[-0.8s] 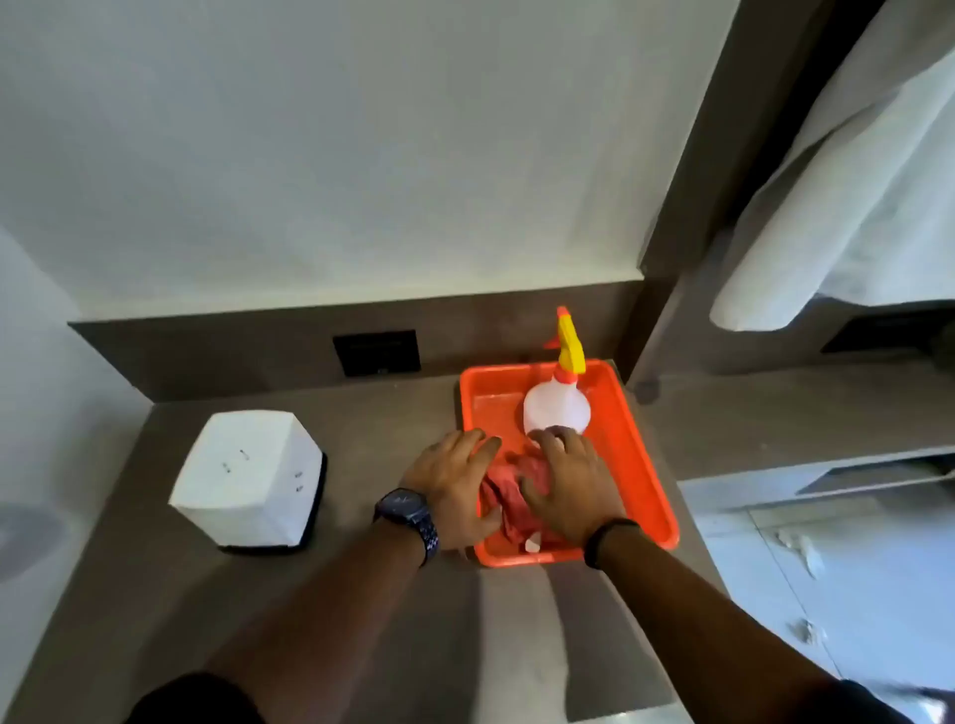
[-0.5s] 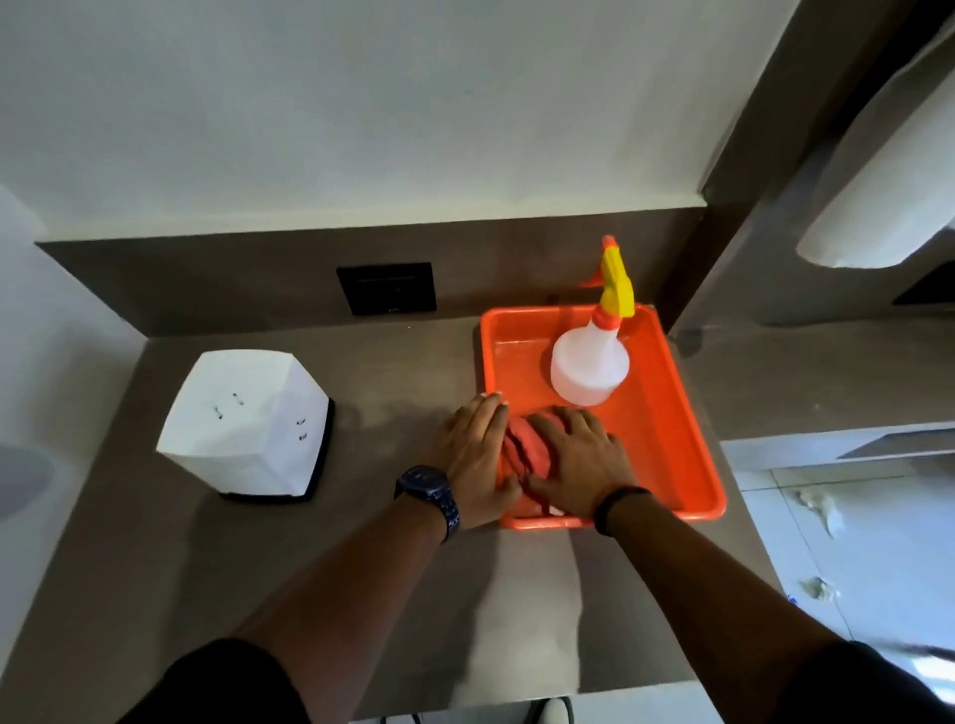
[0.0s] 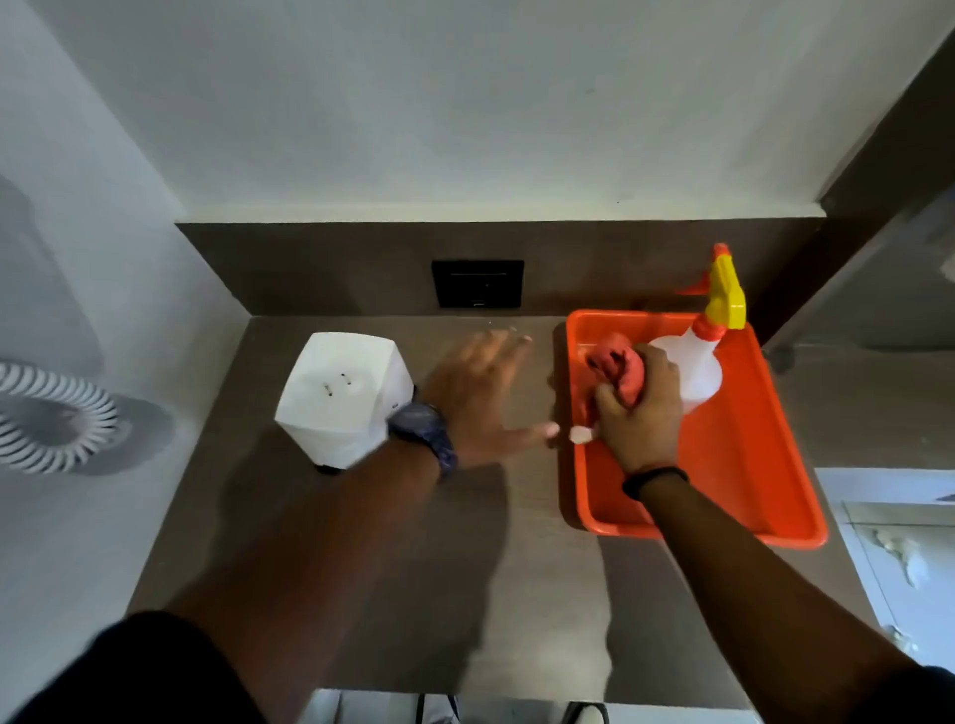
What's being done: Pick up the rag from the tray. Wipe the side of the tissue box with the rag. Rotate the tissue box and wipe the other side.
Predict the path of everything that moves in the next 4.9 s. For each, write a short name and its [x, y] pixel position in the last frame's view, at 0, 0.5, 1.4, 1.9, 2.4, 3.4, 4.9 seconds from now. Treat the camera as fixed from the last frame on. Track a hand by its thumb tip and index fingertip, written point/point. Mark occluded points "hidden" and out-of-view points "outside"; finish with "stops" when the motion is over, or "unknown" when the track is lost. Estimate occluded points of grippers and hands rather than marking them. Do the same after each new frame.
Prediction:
red rag: [615, 373] [394, 400] [400, 389] [397, 410] [385, 414] [307, 362] [462, 368]
white tissue box: [345, 399] [348, 406] [347, 404] [347, 407] [350, 407] [318, 418] [365, 397]
left hand: [553, 426]/[523, 337] [331, 453]/[360, 325] [340, 451]/[355, 330] [341, 449]/[355, 329] [345, 447]/[352, 324] [327, 446]/[268, 297] [390, 424]/[353, 283]
right hand: [601, 392]/[619, 360] [390, 373]/[396, 369] [405, 366]/[404, 364] [406, 386]/[395, 387] [399, 387]/[391, 386] [300, 364]/[313, 342] [478, 343]/[478, 332]

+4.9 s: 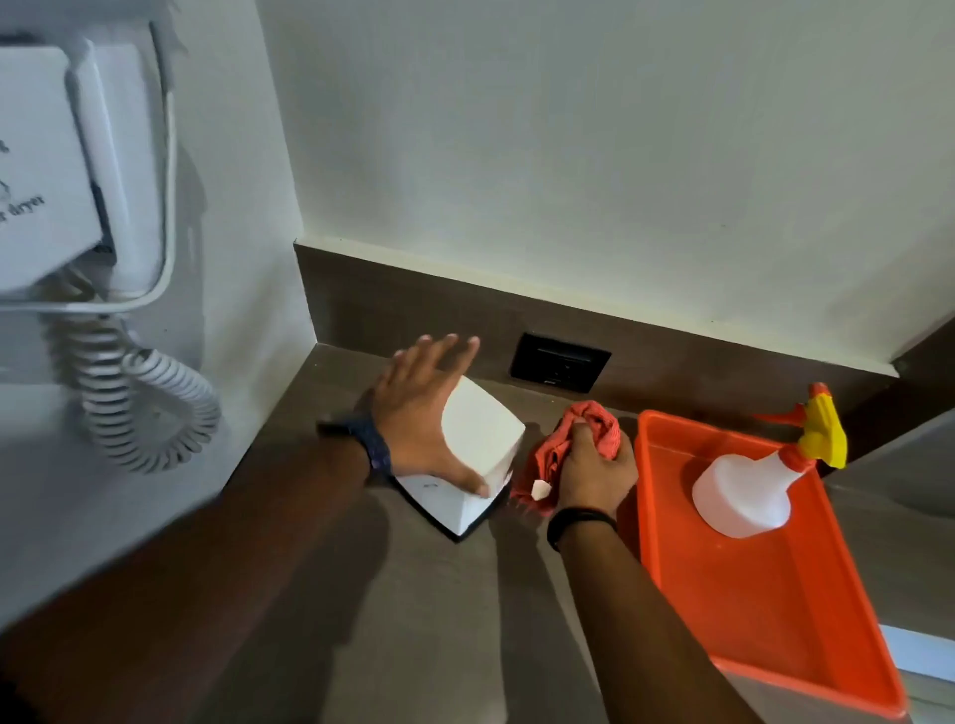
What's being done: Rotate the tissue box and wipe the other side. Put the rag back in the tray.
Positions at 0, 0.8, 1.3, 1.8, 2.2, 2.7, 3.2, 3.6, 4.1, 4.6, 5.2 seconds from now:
red rag: [569, 448] [503, 464] [489, 451] [492, 440] [486, 449] [487, 438] [494, 435] [488, 438] [501, 430] [541, 467] [683, 572]
white tissue box: [460, 455] [438, 478] [432, 474] [432, 475] [430, 476] [430, 477] [432, 478] [429, 476] [434, 475] [439, 473] [436, 465]
left hand: [489, 491]/[475, 341] [447, 520]/[481, 391] [453, 517]/[480, 398] [454, 517]/[476, 405] [458, 518]/[479, 397] [456, 516]/[478, 393] [453, 515]/[478, 391] [455, 516]/[476, 389] [455, 513]/[477, 399] [466, 517]/[473, 393] [710, 639]/[676, 486]
right hand: [579, 425]/[583, 414] [508, 435]/[511, 431] [499, 428]/[492, 415] [504, 419]/[493, 411] [498, 431]/[489, 420] [497, 421]/[490, 409] [505, 420]/[490, 413] [500, 419]/[489, 404] [507, 422]/[496, 417] [586, 441]/[560, 430] [693, 532]/[690, 523]

